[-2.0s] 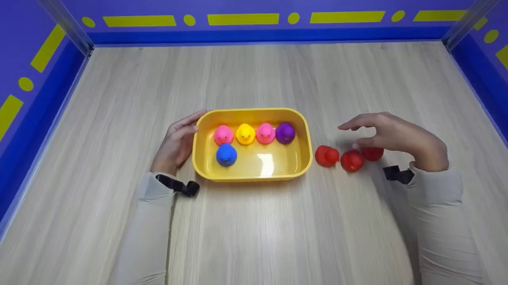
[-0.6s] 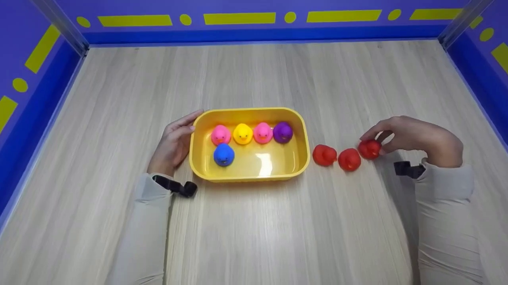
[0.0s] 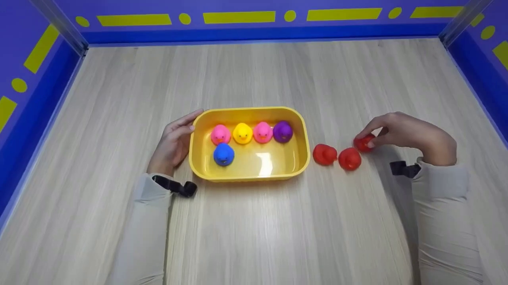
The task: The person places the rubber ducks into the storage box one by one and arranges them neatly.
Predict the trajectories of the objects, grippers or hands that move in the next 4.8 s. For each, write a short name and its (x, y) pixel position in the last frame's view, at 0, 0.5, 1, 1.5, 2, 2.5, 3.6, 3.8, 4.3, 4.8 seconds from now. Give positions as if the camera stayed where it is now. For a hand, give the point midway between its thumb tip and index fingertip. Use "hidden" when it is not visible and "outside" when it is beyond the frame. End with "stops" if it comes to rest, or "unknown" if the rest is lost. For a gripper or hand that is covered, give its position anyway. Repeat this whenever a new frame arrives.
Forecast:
red rubber duck: (364, 143) (358, 140) (350, 135) (343, 129) (335, 125) (323, 121) (294, 121) (288, 124) (273, 133) (265, 141)
right hand: (366, 147) (364, 144) (356, 141) (348, 136) (340, 132) (328, 129) (299, 129) (294, 129) (279, 138) (270, 144)

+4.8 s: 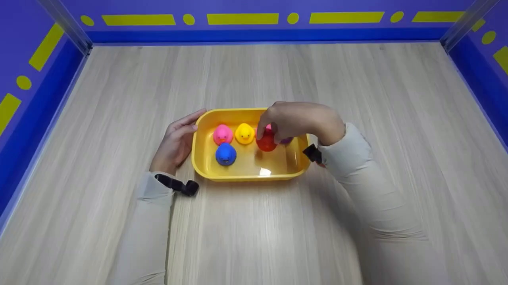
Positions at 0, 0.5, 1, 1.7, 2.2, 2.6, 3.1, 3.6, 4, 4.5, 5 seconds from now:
red rubber duck: (267, 141) (256, 148) (249, 153) stops
right hand: (272, 145) (261, 153) (255, 155) (253, 157) (252, 158) (251, 160) (252, 158) (260, 152) (268, 149) (280, 147) (297, 144)

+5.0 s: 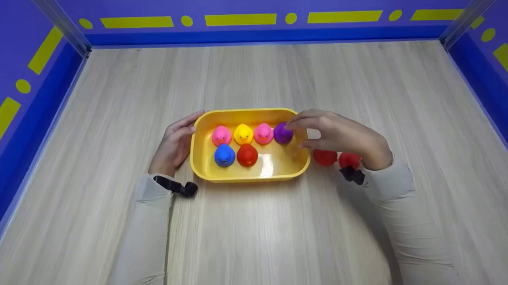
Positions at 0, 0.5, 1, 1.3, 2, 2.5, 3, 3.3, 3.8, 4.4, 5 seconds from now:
red rubber duck: (325, 157) (325, 157) (325, 157) (325, 157) (323, 156) (326, 155) (326, 151) (328, 150) (326, 146) (322, 138) (316, 132)
right hand: (296, 144) (309, 142) (324, 147) (328, 154) (334, 162) (337, 161) (335, 157) (335, 155) (334, 151) (330, 143) (324, 138)

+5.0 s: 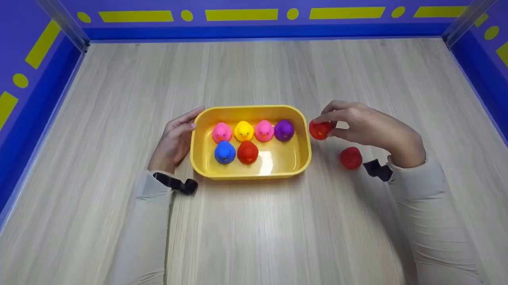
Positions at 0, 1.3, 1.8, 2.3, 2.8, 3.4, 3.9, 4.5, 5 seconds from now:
red rubber duck: (320, 129) (295, 131) (284, 137) (275, 144) (270, 149) (268, 151) stops
right hand: (325, 136) (299, 137) (288, 141) (281, 147) (278, 150) (273, 152) stops

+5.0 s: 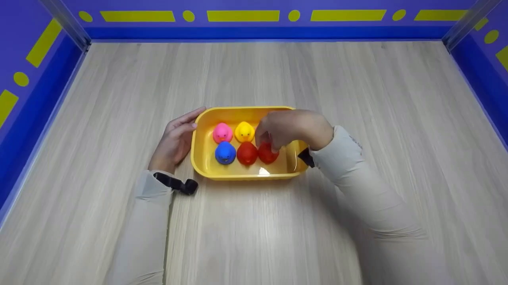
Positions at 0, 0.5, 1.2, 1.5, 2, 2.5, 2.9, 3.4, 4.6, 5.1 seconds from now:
right hand: (272, 153) (272, 148) (282, 139) (293, 139) (315, 144) (336, 151) (348, 156) (356, 163) stops

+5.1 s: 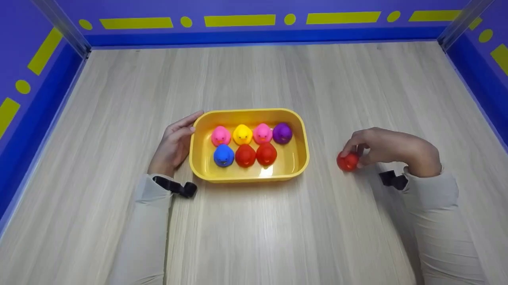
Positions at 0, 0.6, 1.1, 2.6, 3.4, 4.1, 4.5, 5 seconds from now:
red rubber duck: (347, 162) (346, 157) (344, 151) (323, 134) (310, 132) (297, 135) (291, 139) (287, 144)
right hand: (354, 165) (352, 161) (349, 157) (327, 141) (315, 139) (303, 142) (297, 144) (295, 147)

